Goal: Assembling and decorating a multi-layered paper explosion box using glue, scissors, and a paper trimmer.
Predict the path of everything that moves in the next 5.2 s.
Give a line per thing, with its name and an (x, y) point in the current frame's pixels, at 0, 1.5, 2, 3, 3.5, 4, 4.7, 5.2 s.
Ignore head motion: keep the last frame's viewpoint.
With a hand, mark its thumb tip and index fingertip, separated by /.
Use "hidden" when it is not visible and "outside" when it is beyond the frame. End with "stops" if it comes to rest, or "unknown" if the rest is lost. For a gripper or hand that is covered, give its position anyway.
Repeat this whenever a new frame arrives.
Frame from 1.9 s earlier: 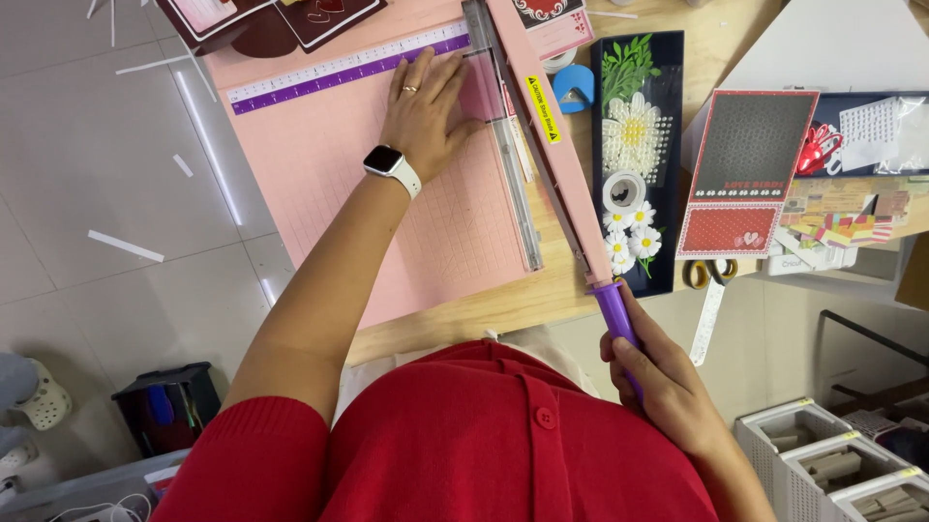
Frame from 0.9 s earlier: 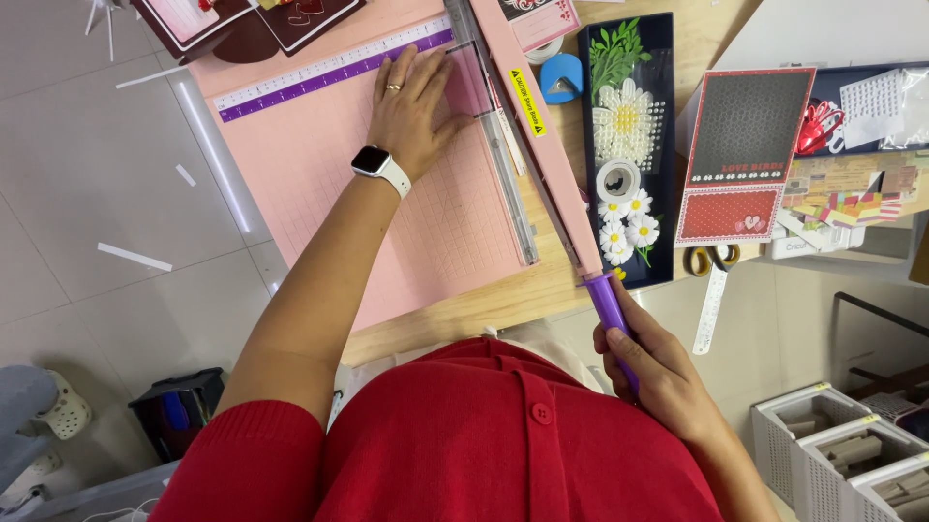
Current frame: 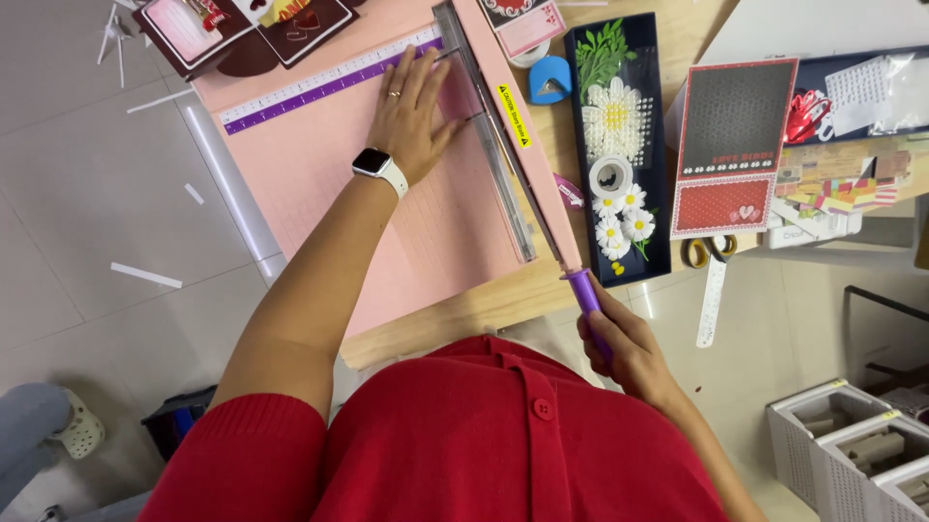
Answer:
small pink card with patterned back: (457, 86) (466, 123) (466, 122) (459, 147) (445, 146) (455, 125) stops
left hand: (461, 117)/(452, 63) (465, 144)/(459, 122) (466, 143)/(459, 122) (455, 162)/(454, 149) (450, 162)/(442, 142) (462, 143)/(457, 123) stops

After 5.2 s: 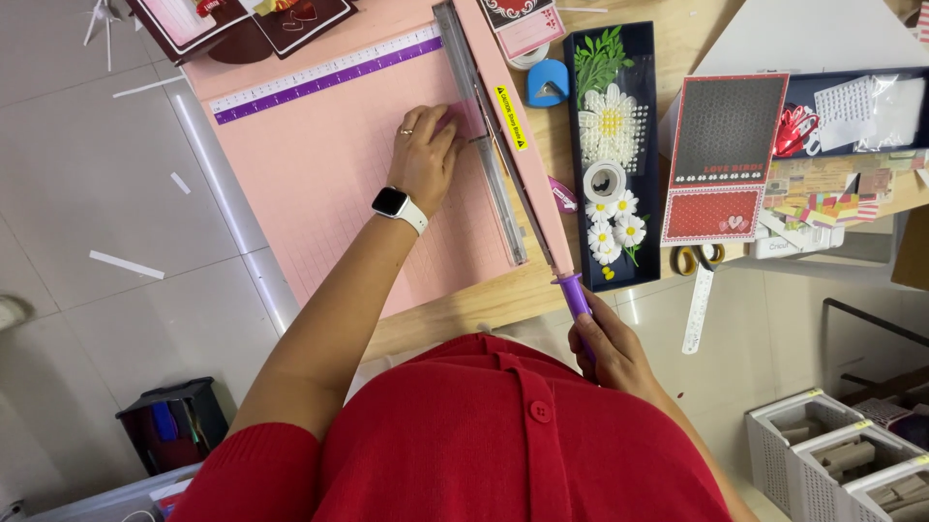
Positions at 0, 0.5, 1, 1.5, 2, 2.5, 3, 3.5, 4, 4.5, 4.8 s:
small pink card with patterned back: (457, 125) (458, 123) (443, 138) (426, 179) (427, 177) (455, 234) (513, 218) (430, 280) (399, 278) stops
maroon explosion box with chocolates: (250, 7) (250, 7) (250, 7) (250, 7) (250, 7) outside (302, 144) (350, 215) stops
left hand: (460, 140)/(459, 123) (456, 147)/(463, 126) (452, 150)/(427, 110) (300, 172)/(258, 148) (297, 74)/(302, 81) (287, 31)/(262, 49) (284, 231)/(273, 217) (273, 261)/(241, 241) (391, 302)/(375, 295) (386, 300)/(374, 288) (379, 299)/(372, 285)
right hand: (582, 316)/(572, 287) (582, 314)/(571, 286) (562, 308)/(552, 284) (518, 250)/(516, 223) (452, 194)/(434, 160) (475, 241)/(470, 230) (541, 224)/(544, 208) (463, 279)/(470, 260) (430, 269)/(440, 256) stops

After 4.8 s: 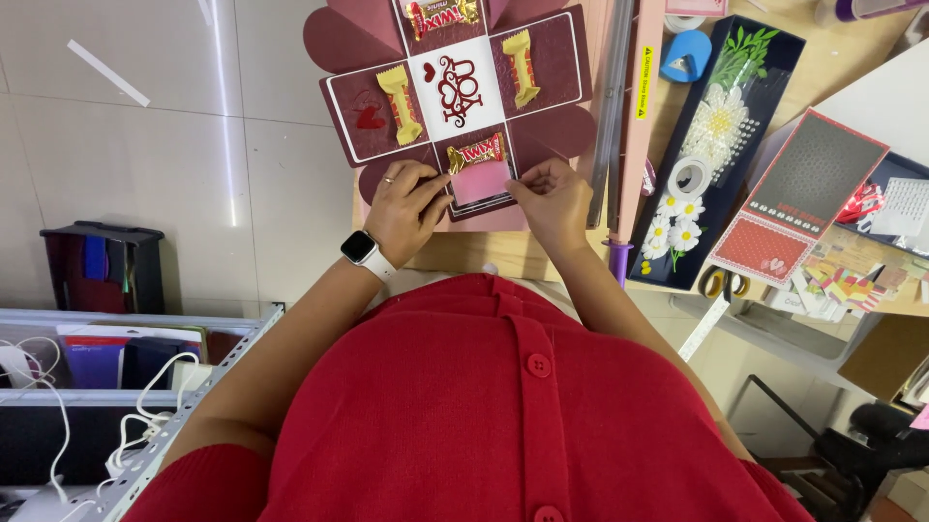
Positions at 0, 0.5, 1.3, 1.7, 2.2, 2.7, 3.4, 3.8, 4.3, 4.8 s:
small pink card with patterned back: (480, 183) (479, 183) (479, 182) (478, 185) (475, 188) (539, 168) (532, 175) (530, 172) (519, 183) (525, 181)
maroon explosion box with chocolates: (456, 88) (456, 88) (456, 88) (456, 88) (456, 88) (457, 60) outside stops
pink and white tape runner: (647, 178) (647, 178) (647, 178) (647, 178) (647, 178) (647, 178) (646, 172) (705, 143) (522, 167) (535, 167)
left hand: (452, 195)/(450, 178) (458, 199)/(448, 175) (460, 201)/(446, 172) (460, 207)/(447, 170) (462, 211)/(446, 178) (470, 183)/(453, 149) (499, 199)/(495, 186) (495, 228)/(504, 190) (494, 232)/(493, 200) (491, 234)/(495, 202)
right hand: (511, 185)/(525, 180) (510, 184)/(524, 182) (505, 190)/(516, 184) (509, 192)/(516, 184) (493, 207)/(514, 172) (560, 184)/(574, 167) (658, 176)/(667, 158) (697, 156)/(698, 132) (521, 171)/(526, 158) (539, 169)/(543, 166)

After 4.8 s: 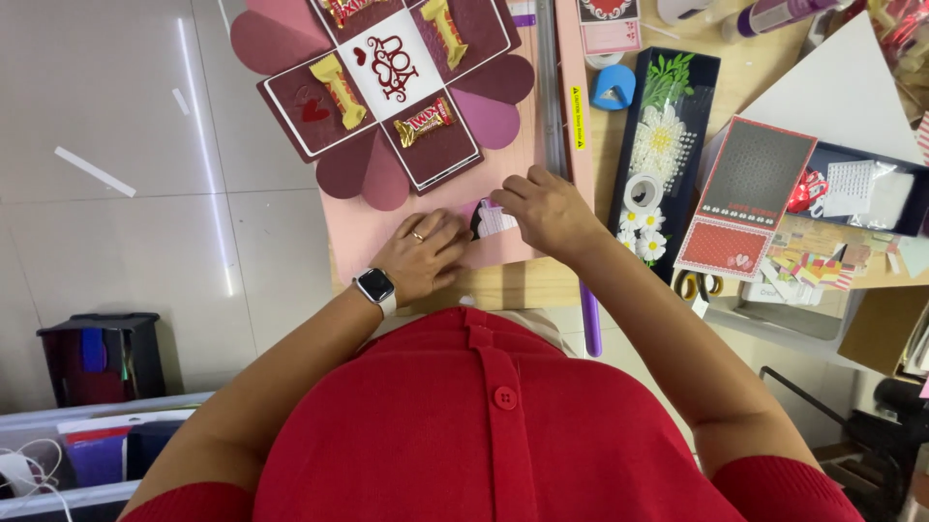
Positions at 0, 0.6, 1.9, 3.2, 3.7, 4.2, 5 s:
small pink card with patterned back: (489, 219) (491, 217) (481, 220) (483, 243) (528, 216) (579, 152) (500, 115)
pink and white tape runner: (496, 204) (526, 210) (492, 231) (625, 149) (619, 156) (613, 161) (613, 161)
left hand: (466, 273)/(465, 242) (465, 272)/(466, 240) (466, 270)/(464, 243) (468, 275)/(464, 260) (495, 232)/(503, 222) (545, 156)/(551, 141) (478, 115)/(483, 104)
right hand: (498, 207)/(502, 203) (522, 225)/(517, 196) (487, 232)/(488, 227) (611, 159)/(633, 135) (611, 141)/(606, 120) (566, 172)/(569, 130) (553, 114)/(563, 84)

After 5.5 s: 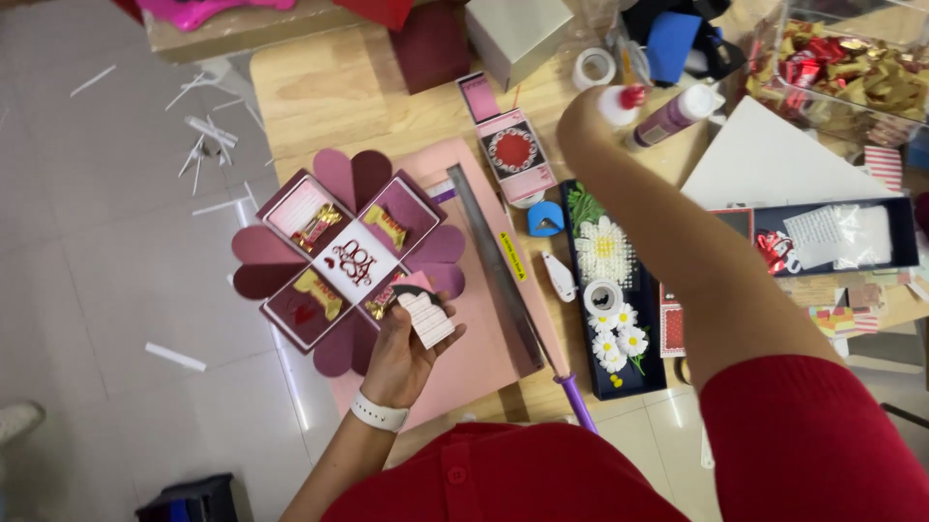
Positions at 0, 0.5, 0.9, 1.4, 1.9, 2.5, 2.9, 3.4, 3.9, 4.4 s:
small pink card with patterned back: (422, 309) (417, 335) (405, 361) (387, 378) (391, 375) (395, 383) (394, 384) (396, 388) stops
white craft glue bottle with red nozzle: (610, 107) (639, 261) (528, 337) (506, 372) (496, 346) (481, 335) (468, 355) (448, 372) (442, 350) (456, 347)
left hand: (397, 311)/(426, 294) (378, 333)/(427, 317) (360, 360)/(413, 341) (343, 376)/(394, 352) (351, 374)/(391, 351) (363, 379)/(394, 354) stops
right hand: (597, 136)/(590, 121) (617, 255)/(697, 211) (518, 356)/(565, 275) (498, 389)/(559, 310) (470, 357)/(543, 289) (481, 336)/(519, 267) (466, 354)/(504, 284) (450, 368)/(485, 297) (449, 351)/(471, 297) (457, 355)/(489, 295)

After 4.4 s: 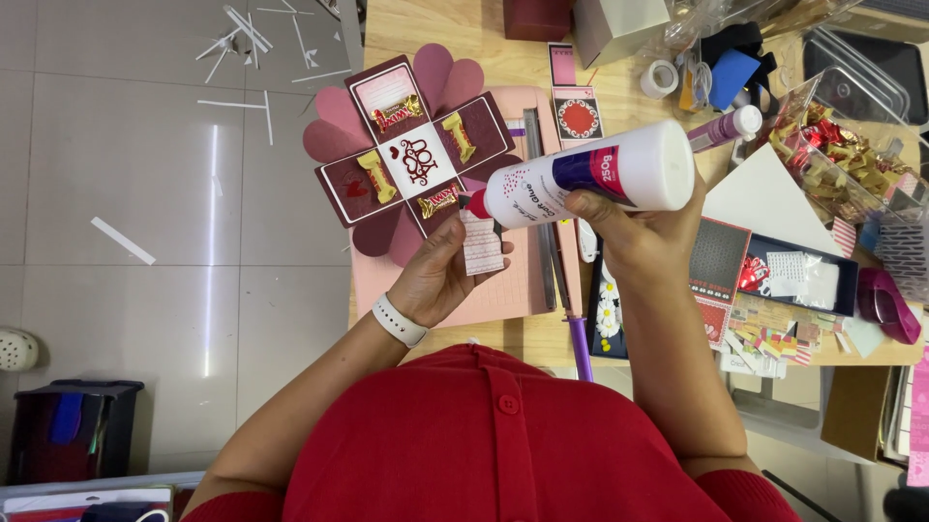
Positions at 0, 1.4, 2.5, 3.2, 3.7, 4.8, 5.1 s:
small pink card with patterned back: (482, 238) (500, 246) (500, 249) (499, 250) (497, 249) (487, 230) (485, 225)
white craft glue bottle with red nozzle: (586, 177) (687, 133) (614, 136) (612, 137) (639, 148) (643, 193) (641, 204)
left hand: (457, 221)/(484, 212) (479, 239)/(510, 233) (474, 234)/(511, 233) (472, 238)/(508, 232) (471, 238)/(506, 231) (460, 222)/(483, 214) (457, 216)/(486, 209)
right hand: (570, 198)/(621, 147) (695, 135)/(735, 62) (634, 118)/(608, 100) (629, 122)/(609, 98) (660, 131)/(638, 115) (680, 177)/(643, 155) (682, 188)/(647, 166)

